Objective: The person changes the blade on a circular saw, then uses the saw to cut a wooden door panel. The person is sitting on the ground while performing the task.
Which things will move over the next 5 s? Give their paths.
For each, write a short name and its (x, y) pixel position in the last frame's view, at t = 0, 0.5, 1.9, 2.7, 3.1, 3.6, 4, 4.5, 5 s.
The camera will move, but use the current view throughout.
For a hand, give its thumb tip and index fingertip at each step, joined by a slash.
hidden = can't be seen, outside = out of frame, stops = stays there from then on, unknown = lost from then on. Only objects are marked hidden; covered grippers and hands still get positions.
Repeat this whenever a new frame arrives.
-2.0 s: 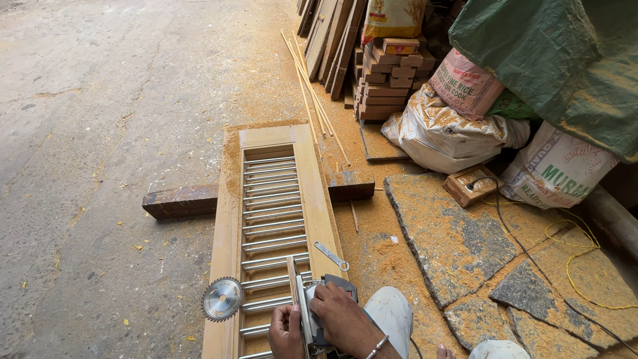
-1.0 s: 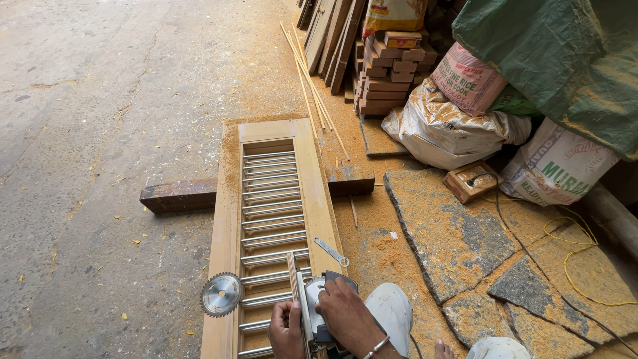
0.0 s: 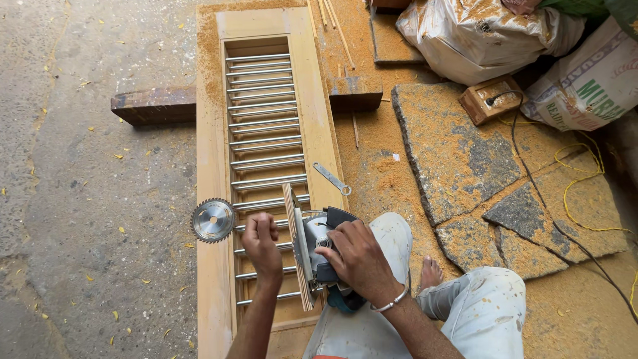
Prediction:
teal and black circular saw: (329, 254) (335, 252) (336, 252) (332, 250) (333, 249) (335, 248) (334, 243) (333, 246) (342, 249)
flat metal wrench: (332, 178) (331, 179) (336, 271) (345, 260) (346, 254) (347, 252) (344, 247) (344, 250) (354, 253)
left hand: (263, 214)/(275, 221) (294, 244)/(295, 257) (297, 242)/(299, 257) (295, 245)/(299, 255) (298, 243)/(303, 254) (296, 240)/(298, 255) (292, 231)/(294, 238) (296, 230)/(303, 239) (305, 231)/(305, 242)
right hand: (321, 248)/(334, 237) (340, 181)/(355, 187) (344, 293)/(351, 289) (349, 294)/(359, 220) (357, 292)/(350, 201) (362, 284)/(358, 207) (358, 270)/(357, 206) (352, 283)/(347, 201) (362, 288)/(355, 203)

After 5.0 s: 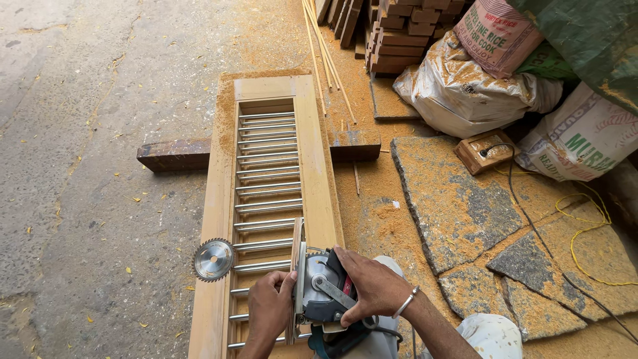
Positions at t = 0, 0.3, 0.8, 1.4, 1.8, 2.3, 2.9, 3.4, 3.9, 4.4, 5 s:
left hand: (293, 273)/(293, 283) (296, 277)/(295, 284) (293, 269)/(294, 281) (290, 261)/(294, 273) (292, 263)/(297, 274) (294, 262)/(297, 276) (293, 259)/(296, 267) (292, 255)/(287, 260) (297, 241)/(292, 259) (302, 239)/(295, 259) (304, 237)/(297, 262)
right hand: (345, 331)/(341, 246) (352, 334)/(346, 248) (348, 323)/(346, 249) (343, 310)/(345, 247) (348, 311)/(346, 249) (350, 308)/(347, 247) (347, 314)/(346, 247) (345, 313)/(347, 254) (342, 315)/(344, 252) (344, 325)/(345, 248) (347, 327)/(347, 250)

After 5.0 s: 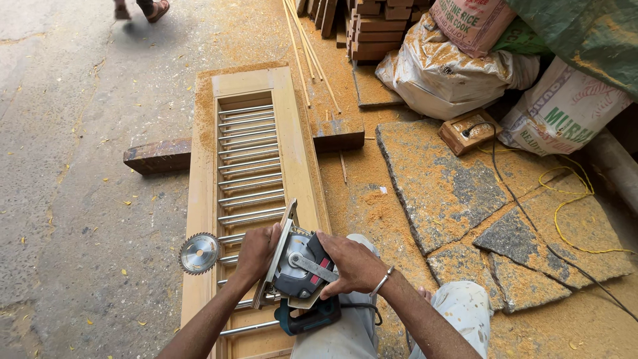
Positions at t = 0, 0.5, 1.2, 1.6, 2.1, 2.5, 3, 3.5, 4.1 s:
flat metal wrench: (315, 268) (314, 270) (319, 266) (315, 284) (302, 289) (297, 287) (301, 287) (305, 288) (310, 283)
left hand: (281, 222)/(276, 247) (273, 242)/(270, 259) (268, 257)/(277, 264) (272, 258)/(274, 267) (273, 259)/(274, 267) (273, 257)/(271, 273) (273, 259)/(274, 273) stops
right hand: (324, 303)/(322, 231) (326, 303)/(323, 234) (330, 282)/(336, 255) (325, 295)/(325, 282) (311, 308)/(311, 303) (303, 307)/(302, 306) (306, 307)/(305, 307) (312, 305)/(313, 301) (320, 298)/(320, 293)

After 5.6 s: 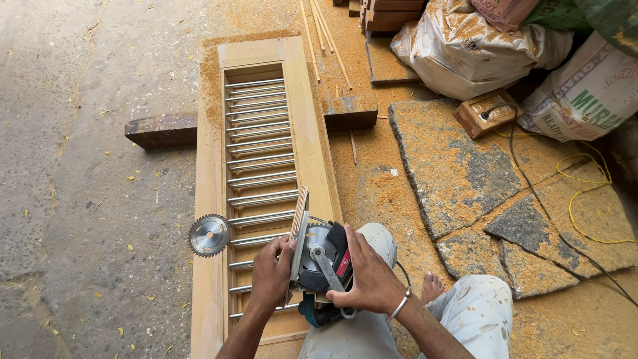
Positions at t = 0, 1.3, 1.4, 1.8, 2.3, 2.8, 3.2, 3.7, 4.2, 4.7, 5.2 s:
teal and black circular saw: (326, 261) (324, 261) (324, 261) (325, 261) (327, 265) (326, 263) (323, 263) (323, 260) (307, 267) (303, 265) (305, 279)
flat metal wrench: (331, 275) (331, 276) (332, 275) (333, 272) (330, 275) (333, 277) (385, 266) (371, 283) (344, 275) (346, 265) (371, 262)
loose round toothed saw blade: (209, 235) (209, 235) (209, 235) (209, 235) (209, 235) (209, 235) (209, 235) (209, 235) (193, 242) (222, 194) (315, 235)
left hand: (293, 239)/(295, 253) (291, 236)/(296, 251) (291, 236)/(296, 251) (292, 235)/(296, 251) (292, 240)/(296, 251) (293, 242)/(295, 252) (289, 244)/(284, 242) (239, 232)/(218, 230) (186, 230)/(182, 239) (210, 210)/(220, 196) (306, 225)/(309, 230)
right hand: (331, 296)/(353, 225) (332, 295)/(351, 225) (332, 295)/(351, 225) (333, 292)/(352, 224) (332, 297)/(358, 250) (333, 298)/(337, 301) (372, 280)/(374, 274) (348, 280)/(365, 285) (334, 283)/(349, 288) (333, 283)/(350, 287) (352, 267)/(361, 277)

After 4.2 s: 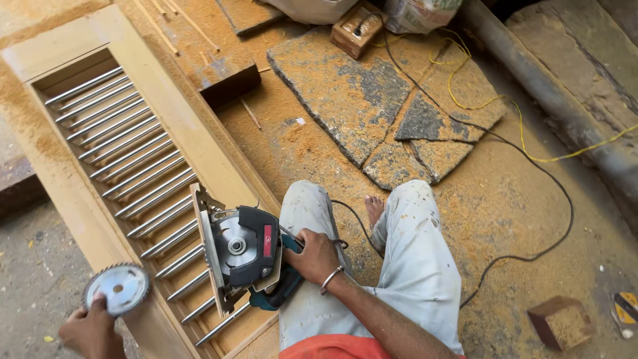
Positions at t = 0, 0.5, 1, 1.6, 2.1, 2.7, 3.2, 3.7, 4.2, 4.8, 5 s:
teal and black circular saw: (249, 251) (244, 251) (249, 265) (244, 251) (239, 262) (234, 274) (275, 252) (358, 197) (498, 177) (511, 289) (510, 318)
flat metal wrench: (291, 236) (289, 227) (309, 214) (409, 172) (410, 143) (393, 138) stops
loose round toothed saw blade: (118, 289) (115, 227) (243, 217) (373, 176) (393, 146) (376, 139) stops
left hand: (97, 284)/(99, 295) (103, 253)/(109, 231) (222, 214)/(229, 217) (205, 215)/(178, 196) unknown
right hand: (283, 250)/(299, 247) (282, 250)/(300, 245) (289, 229)/(303, 233) (404, 172)/(392, 184) (400, 133)/(400, 135) (358, 152)/(363, 156) (315, 254)/(311, 256) (413, 170)/(414, 174) (502, 164)/(506, 160) (532, 280)/(532, 280) (541, 328)/(547, 329)

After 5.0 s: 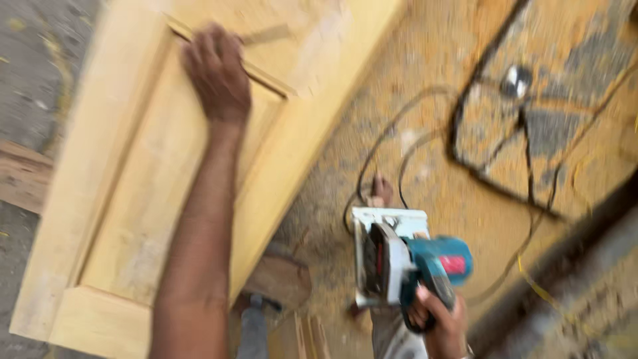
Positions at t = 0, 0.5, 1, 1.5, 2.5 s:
teal and black circular saw: (409, 264) (384, 255) (414, 236) (406, 242) outside
thin dark screwdriver: (261, 37) (423, 89) (501, 114) hidden hidden
wooden door panel with steel bars: (249, 90) (249, 90) (249, 90) (249, 90) (218, 174)
left hand: (240, 29)/(229, 14) (416, 118)/(407, 118) (487, 114)/(491, 106) (400, 170)/(397, 154) (141, 277)/(102, 257)
right hand: (422, 290)/(422, 296) (372, 262)/(372, 266) (396, 254)/(395, 254) (386, 264)/(387, 262) outside

